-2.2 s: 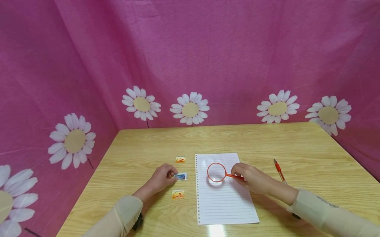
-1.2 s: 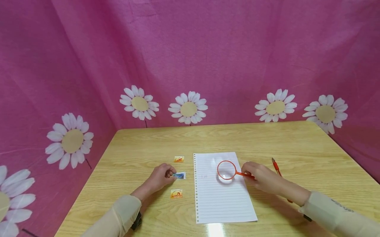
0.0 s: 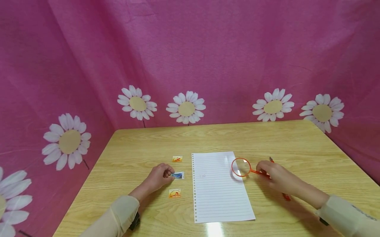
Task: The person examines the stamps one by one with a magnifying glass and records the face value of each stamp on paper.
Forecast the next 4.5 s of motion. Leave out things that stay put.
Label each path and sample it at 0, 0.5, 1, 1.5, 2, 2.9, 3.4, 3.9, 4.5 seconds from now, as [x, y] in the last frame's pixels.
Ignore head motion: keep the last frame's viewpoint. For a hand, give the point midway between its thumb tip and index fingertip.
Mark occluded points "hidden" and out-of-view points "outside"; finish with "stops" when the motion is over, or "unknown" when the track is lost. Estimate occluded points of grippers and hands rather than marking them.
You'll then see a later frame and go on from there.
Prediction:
orange magnifying glass: [249, 170] [254, 170] [258, 170] [258, 167] [259, 167] [258, 167] [257, 169] stops
left hand: [177, 174] [177, 174] [177, 174] [177, 174] [177, 174] [177, 174] [177, 173] [177, 172] [185, 181]
right hand: [258, 173] [262, 173] [265, 173] [264, 171] [263, 171] [261, 174] [260, 178] [261, 175] [268, 164]

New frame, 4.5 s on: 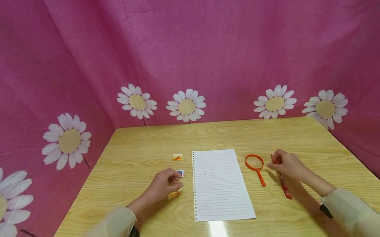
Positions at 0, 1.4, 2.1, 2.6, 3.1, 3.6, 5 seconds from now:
red pen: [281, 177] [281, 177] [284, 172] [277, 169] [283, 145] [286, 157] [262, 161]
left hand: [185, 180] [200, 209] stops
right hand: [269, 163] [272, 155] [277, 155] [275, 155] [265, 151] [262, 157] [244, 164]

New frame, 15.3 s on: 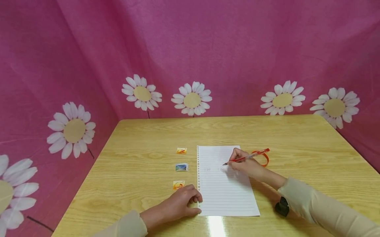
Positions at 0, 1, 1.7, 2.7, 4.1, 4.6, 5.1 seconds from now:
red pen: [246, 157] [260, 157] [271, 156] [290, 155] [306, 156] [309, 155] [314, 160]
right hand: [230, 162] [242, 160] [251, 158] [265, 157] [280, 150] [281, 150] [291, 148]

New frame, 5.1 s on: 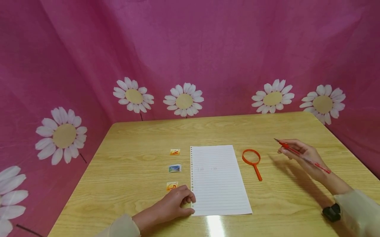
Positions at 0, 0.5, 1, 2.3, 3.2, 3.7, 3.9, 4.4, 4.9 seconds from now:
red pen: [302, 156] [301, 162] [291, 166] [274, 172] stops
left hand: [197, 204] [197, 204] [197, 203] [196, 203] [187, 184] [177, 165] [174, 160] [173, 152] [175, 151]
right hand: [280, 145] [287, 143] [277, 147] [261, 153] [262, 153] [259, 164] [258, 168] [256, 172] [257, 172]

